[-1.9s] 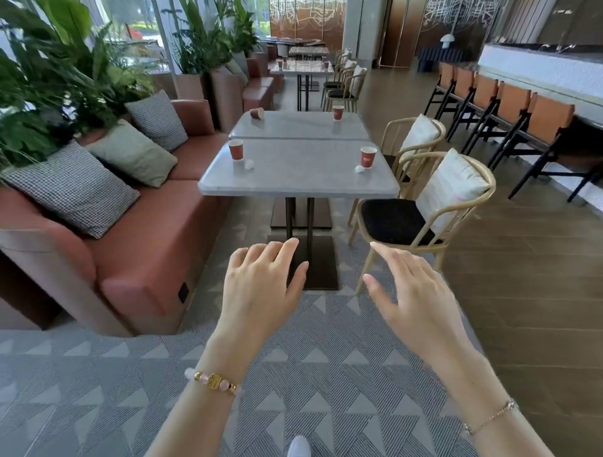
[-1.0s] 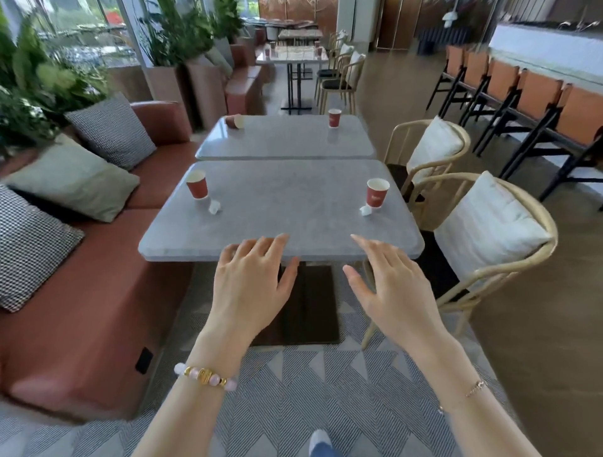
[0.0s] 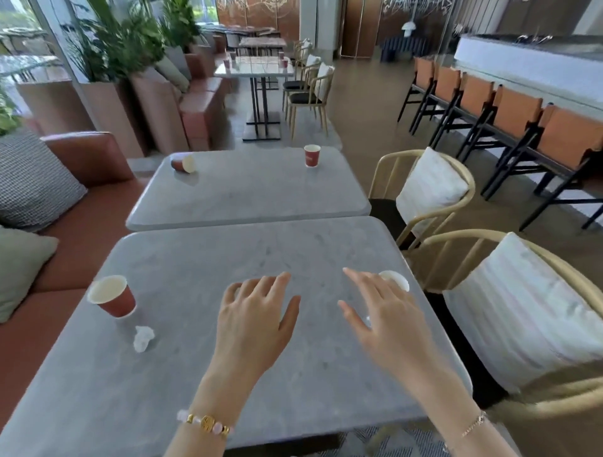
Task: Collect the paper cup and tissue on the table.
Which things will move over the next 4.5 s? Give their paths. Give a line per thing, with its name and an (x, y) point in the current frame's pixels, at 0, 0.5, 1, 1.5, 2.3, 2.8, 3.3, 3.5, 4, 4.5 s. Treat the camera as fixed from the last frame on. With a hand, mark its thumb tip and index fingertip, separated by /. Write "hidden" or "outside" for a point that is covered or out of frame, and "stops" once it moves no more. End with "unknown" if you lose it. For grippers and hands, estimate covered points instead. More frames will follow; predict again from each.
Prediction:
red paper cup: (394, 282) (394, 282) (394, 282) (394, 282) (391, 291) (394, 281) (378, 247) (370, 249) (329, 249) (258, 260)
left hand: (291, 301)/(281, 281) (305, 249)/(296, 243) (336, 267)/(327, 260) (360, 283)/(351, 279) (356, 277)/(347, 278) (350, 267)/(340, 266) (331, 240)/(322, 235) (325, 240)/(314, 235) (277, 254)/(265, 250) (189, 285)/(178, 285)
right hand: (341, 304)/(347, 272) (341, 255)/(348, 232) (374, 269)/(379, 251) (399, 300)/(404, 281) (376, 309)/(392, 286) (377, 291)/(393, 275) (361, 263)/(379, 239) (353, 266)/(371, 239) (318, 271)/(333, 238) (250, 288)/(257, 252)

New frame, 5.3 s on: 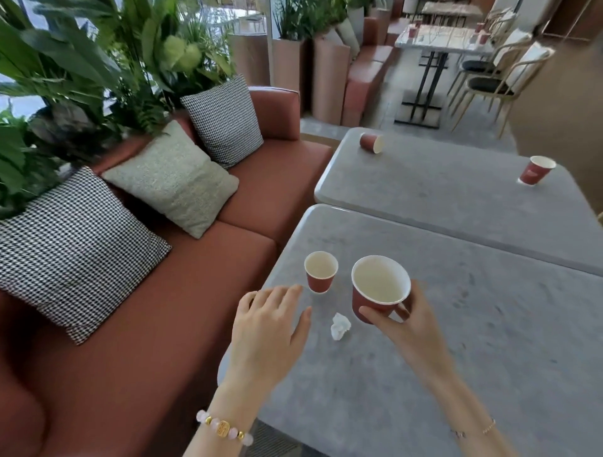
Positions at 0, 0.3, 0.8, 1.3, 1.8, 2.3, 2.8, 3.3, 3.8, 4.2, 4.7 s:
red paper cup: (380, 287) (370, 277) (362, 266) (374, 259) (379, 260) (372, 277) (372, 298) (372, 303) (389, 299) (399, 311) (413, 327)
red paper cup: (320, 271) (320, 271) (320, 271) (319, 272) (322, 253) (334, 230) (361, 255) (372, 280) (390, 280) (403, 291) (417, 308)
left hand: (307, 306)/(297, 294) (305, 290)/(298, 281) (315, 295)/(300, 273) (335, 284)/(306, 261) (337, 264)/(317, 245) (352, 245)/(331, 218) (377, 280)/(360, 243) (384, 302)/(355, 250) (363, 268)/(354, 248) (351, 289)/(344, 273) (336, 337)/(338, 319)
right hand: (360, 315)/(380, 280) (354, 300)/(373, 270) (347, 287)/(364, 257) (360, 278)/(375, 250) (364, 278)/(380, 252) (356, 292)/(374, 266) (348, 304)/(362, 274) (356, 305)/(376, 277) (371, 306)/(394, 273) (381, 319)/(406, 285) (394, 335)/(421, 303)

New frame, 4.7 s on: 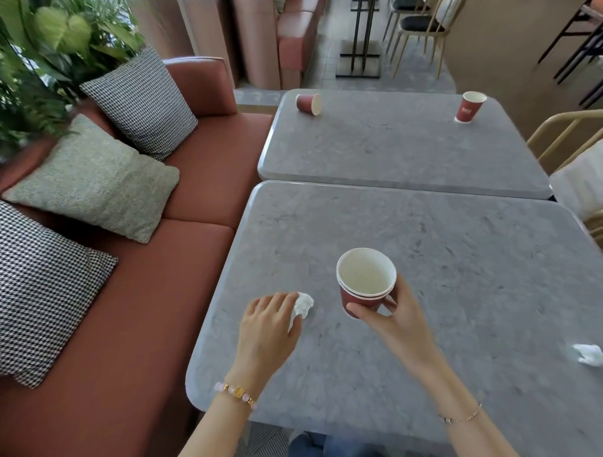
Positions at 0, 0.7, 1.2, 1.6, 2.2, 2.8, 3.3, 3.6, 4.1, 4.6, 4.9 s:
red paper cup: (364, 296) (389, 293) (391, 284) (405, 319) outside outside outside outside outside outside outside
red paper cup: (366, 276) (392, 273) (395, 265) (413, 297) outside outside outside outside outside outside outside
crumpled white tissue: (301, 306) (310, 310) (315, 290) (331, 285) (455, 396) outside outside (600, 358) (570, 365) (569, 367) (572, 362)
left hand: (295, 321)/(294, 303) (296, 335)/(307, 317) (304, 306)/(313, 295) (327, 293)/(332, 287) (448, 413)/(463, 408) outside outside outside (588, 371)/(591, 356) (593, 382)/outside (581, 367)/(590, 355)
right hand: (346, 309)/(367, 271) (372, 306)/(394, 269) (375, 295)/(396, 260) (382, 326)/(418, 290) outside outside outside outside outside outside outside

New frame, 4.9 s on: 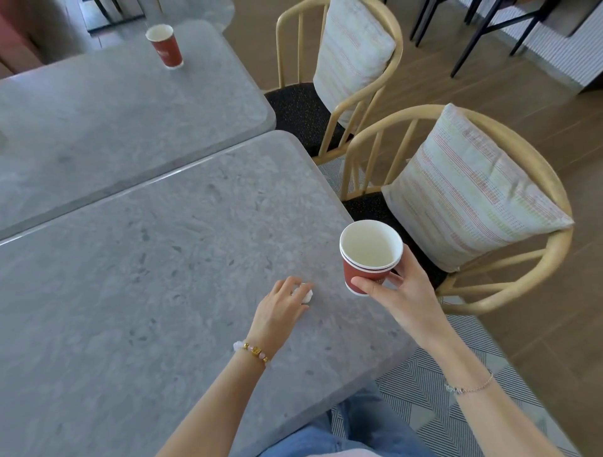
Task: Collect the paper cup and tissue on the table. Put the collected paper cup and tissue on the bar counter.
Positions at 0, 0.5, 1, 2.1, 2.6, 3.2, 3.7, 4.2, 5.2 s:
red paper cup: (367, 270) (386, 259) (506, 283) outside outside outside outside outside outside
red paper cup: (370, 248) (391, 236) (523, 259) outside outside outside outside outside outside
crumpled white tissue: (306, 298) (321, 267) (423, 253) outside outside outside outside outside outside
crumpled white tissue: (308, 294) (323, 265) (425, 252) outside outside outside outside outside outside
left hand: (304, 306)/(309, 288) (316, 280)/(323, 264) (414, 265)/(435, 239) outside outside outside outside outside outside
right hand: (351, 285)/(369, 243) (368, 271)/(389, 232) (476, 287)/(524, 248) outside outside outside outside outside outside

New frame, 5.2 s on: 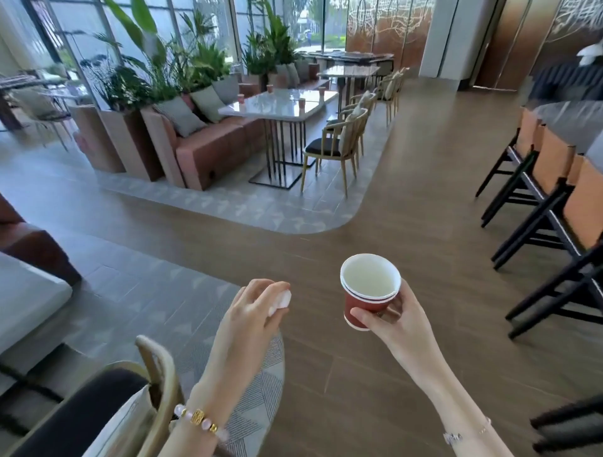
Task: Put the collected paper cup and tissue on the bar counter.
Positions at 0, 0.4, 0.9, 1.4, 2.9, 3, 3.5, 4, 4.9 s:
red paper cup: (367, 303) (299, 223) (219, 167) (156, 157) outside outside outside outside outside
red paper cup: (369, 281) (299, 208) (218, 157) (150, 149) outside outside outside outside outside
crumpled white tissue: (281, 301) (245, 235) (181, 182) (121, 170) outside outside outside outside outside
crumpled white tissue: (285, 298) (247, 232) (182, 180) (122, 170) outside outside outside outside outside
left hand: (283, 313)/(288, 290) (247, 237)/(248, 220) (183, 181)/(181, 168) (127, 171)/(121, 160) outside outside outside outside outside
right hand: (350, 315)/(369, 272) (289, 234)/(299, 204) (214, 177)/(217, 155) (153, 164)/(149, 148) outside outside outside outside outside

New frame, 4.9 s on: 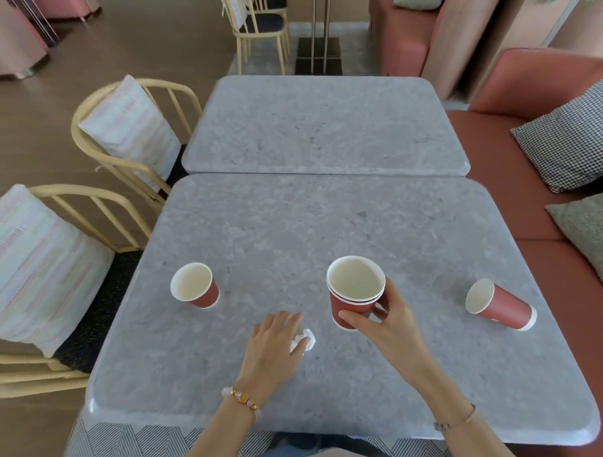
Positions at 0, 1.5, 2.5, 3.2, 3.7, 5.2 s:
red paper cup: (355, 304) (277, 277) (291, 292) (313, 296) (334, 295) outside
red paper cup: (356, 282) (277, 257) (289, 274) (311, 285) (334, 284) outside
red paper cup: (195, 285) (198, 279) (246, 227) (308, 268) (336, 268) outside
crumpled white tissue: (300, 344) (292, 355) stops
left hand: (307, 332)/(303, 308) (219, 286)/(187, 270) (256, 246)/(232, 212) (321, 295)/(291, 236) (291, 261)/(289, 237) (530, 361)/(526, 343)
right hand: (339, 318)/(357, 277) (271, 293)/(277, 254) (280, 308)/(291, 264) (294, 305)/(310, 264) (319, 306)/(339, 262) outside

